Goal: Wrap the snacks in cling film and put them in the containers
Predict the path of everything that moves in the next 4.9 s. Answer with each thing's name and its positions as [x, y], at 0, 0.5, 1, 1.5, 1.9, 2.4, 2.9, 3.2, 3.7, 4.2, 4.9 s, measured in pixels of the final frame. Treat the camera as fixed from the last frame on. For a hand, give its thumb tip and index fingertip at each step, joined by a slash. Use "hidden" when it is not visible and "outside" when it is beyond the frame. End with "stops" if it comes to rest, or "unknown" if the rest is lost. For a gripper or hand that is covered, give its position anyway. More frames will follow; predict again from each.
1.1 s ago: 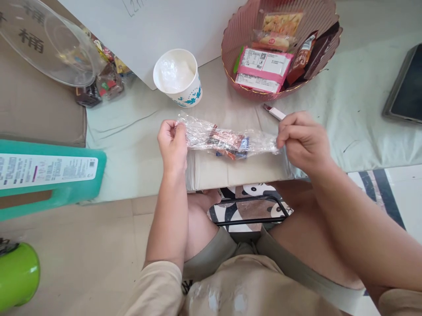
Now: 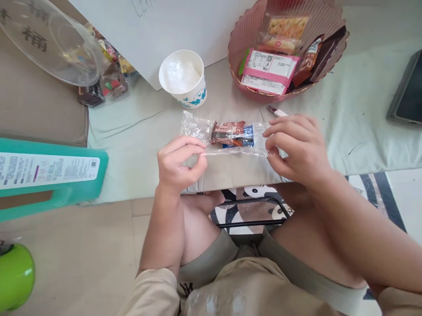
clear cling film sheet: [228, 139] [233, 165] [230, 163] [233, 161] [229, 162] [229, 161] [232, 157] [232, 154] [238, 150] stops
brown and blue snack packets: [232, 134] [236, 144] [236, 142] [234, 141] [234, 141] [232, 145] [229, 146] [228, 145] [286, 79] [273, 72] [273, 75]
left hand: [203, 152]/[205, 157] [213, 186]/[210, 193] [209, 149]/[198, 120] [208, 140]/[206, 126] [205, 152]/[189, 127] [228, 155]/[237, 129] [222, 159]/[217, 125] [224, 153]/[221, 129] [224, 160]/[222, 125] [226, 160]/[224, 126] [222, 162]/[224, 125]
right hand: [267, 148]/[265, 153] [276, 169]/[278, 175] [262, 162]/[258, 145] [255, 134]/[245, 114] [244, 144]/[247, 121] [235, 154]/[230, 131] [239, 151]/[225, 135] [233, 148]/[219, 139] [293, 85]/[278, 59] [289, 77]/[272, 68] [288, 159]/[267, 144]

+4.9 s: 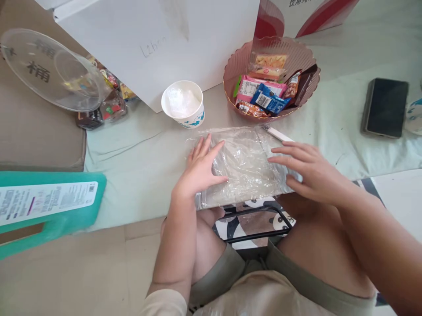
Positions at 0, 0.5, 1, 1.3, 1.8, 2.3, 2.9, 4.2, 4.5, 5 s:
clear cling film sheet: [241, 165] [238, 169] [238, 159] [242, 158] [244, 159] [232, 164] [232, 161] [238, 161] [239, 167] [243, 168]
left hand: [224, 178]/[223, 143] [206, 154]/[208, 144] [219, 208]/[220, 171] [214, 188]/[223, 170] [215, 177]/[221, 178] [186, 159]/[187, 163] [200, 178]/[192, 171] unknown
right hand: [285, 173]/[266, 161] [283, 184]/[286, 188] [281, 156]/[284, 161] [285, 160]/[291, 162] [296, 154]/[286, 152] [268, 163]/[263, 173] [277, 171]/[265, 182] [285, 156]/[279, 160] [280, 159]/[273, 159] [286, 152]/[287, 163]

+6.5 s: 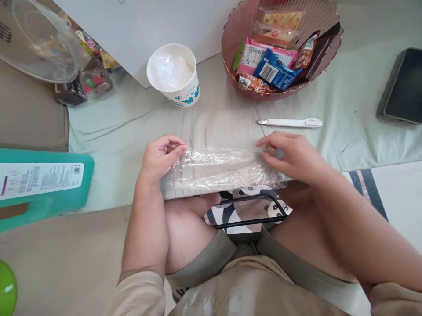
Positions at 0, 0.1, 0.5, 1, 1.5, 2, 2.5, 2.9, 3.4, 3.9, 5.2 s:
clear cling film sheet: [224, 169] [225, 164] [234, 153] [235, 153] [234, 146] [247, 145] [241, 142] [239, 142] [239, 145] [241, 170] [236, 156]
left hand: [189, 147]/[182, 148] [187, 145]/[180, 146] [187, 140]/[181, 141] [185, 136]/[177, 135] [256, 181]/[257, 173] [245, 165]/[247, 161] [241, 161]/[243, 150] [241, 161]/[241, 149] [237, 158]/[243, 154] [230, 183]/[240, 189] [222, 152]/[218, 147]
right hand: [263, 151]/[256, 147] [266, 150]/[265, 151] [276, 132]/[282, 137] [278, 131]/[282, 127] [279, 129]/[283, 124] [280, 127]/[286, 123] [273, 154]/[279, 153] [270, 165]/[276, 156] [295, 153]/[290, 148] [258, 187]/[258, 184] [255, 148]/[251, 135]

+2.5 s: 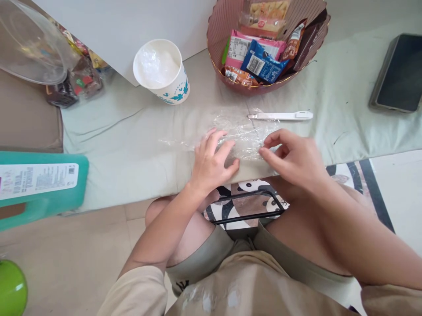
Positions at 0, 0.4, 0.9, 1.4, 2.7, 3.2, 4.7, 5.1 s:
clear cling film sheet: [231, 139] [230, 139] [230, 141] [230, 166] [226, 152] [228, 152] [227, 148] [228, 137]
left hand: [233, 157]/[234, 146] [233, 157]/[233, 145] [228, 155]/[235, 151] [217, 179]/[228, 185] [211, 149]/[208, 143] [205, 156]/[206, 141] [219, 169]/[221, 160] [215, 158]/[215, 159]
right hand: [262, 149]/[268, 148] [259, 161]/[266, 151] [284, 147]/[280, 143] [247, 183]/[247, 179] [244, 143]/[241, 131] [251, 136]/[246, 125] [250, 158]/[247, 163] [255, 150]/[253, 155]

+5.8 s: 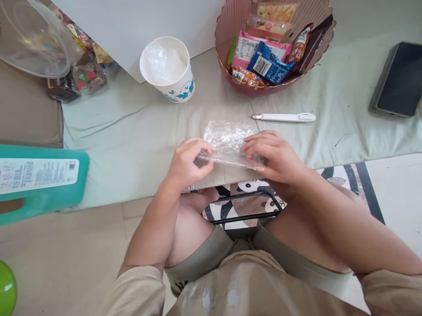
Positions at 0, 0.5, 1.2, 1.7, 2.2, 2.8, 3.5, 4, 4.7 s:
clear cling film sheet: [229, 143] [228, 145] [223, 134] [221, 140] [224, 136] [231, 153] [163, 99] [159, 57] hidden
left hand: [209, 157]/[210, 158] [212, 147]/[212, 143] [200, 134]/[198, 135] [205, 139]/[205, 132] [224, 144]/[229, 137] [224, 141]/[222, 140] [159, 93]/[141, 85] [166, 73]/[164, 61] [181, 81]/[180, 75]
right hand: [248, 160]/[248, 161] [249, 147]/[244, 130] [247, 142]/[245, 122] [229, 154]/[221, 149] [238, 138]/[238, 144] [238, 140]/[237, 141] [227, 133]/[227, 121] [226, 133]/[225, 124] [225, 135]/[223, 128]

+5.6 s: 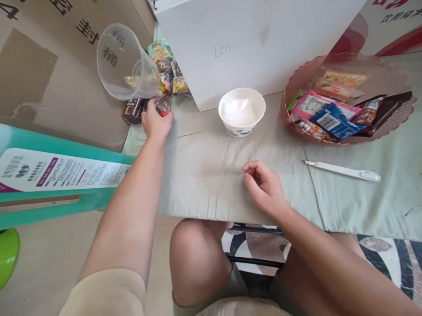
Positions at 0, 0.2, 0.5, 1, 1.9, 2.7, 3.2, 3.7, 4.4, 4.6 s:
white utility knife: [343, 170] [343, 170] [343, 170] [343, 170] [309, 172] [319, 178] [340, 169] [359, 173] stops
pink snack wrapped in cling film: [161, 107] [172, 118] [242, 184] [310, 169] [273, 164] [254, 152] [273, 170] [275, 169] [277, 175] [282, 171]
left hand: [174, 111]/[163, 115] [176, 124]/[171, 116] [225, 165]/[233, 170] [307, 176]/[285, 153] [274, 164]/[265, 141] [247, 149]/[238, 135] [272, 174]/[265, 155] [269, 167]/[261, 163] [221, 160]/[217, 167] [219, 156]/[220, 162]
right hand: [244, 177]/[243, 175] [250, 177]/[248, 174] [280, 182]/[276, 178] [329, 178]/[322, 174] [306, 179]/[294, 173] [310, 182]/[298, 174] [330, 170]/[324, 164] [286, 181]/[281, 162] [332, 175]/[322, 180] [348, 177]/[336, 181]

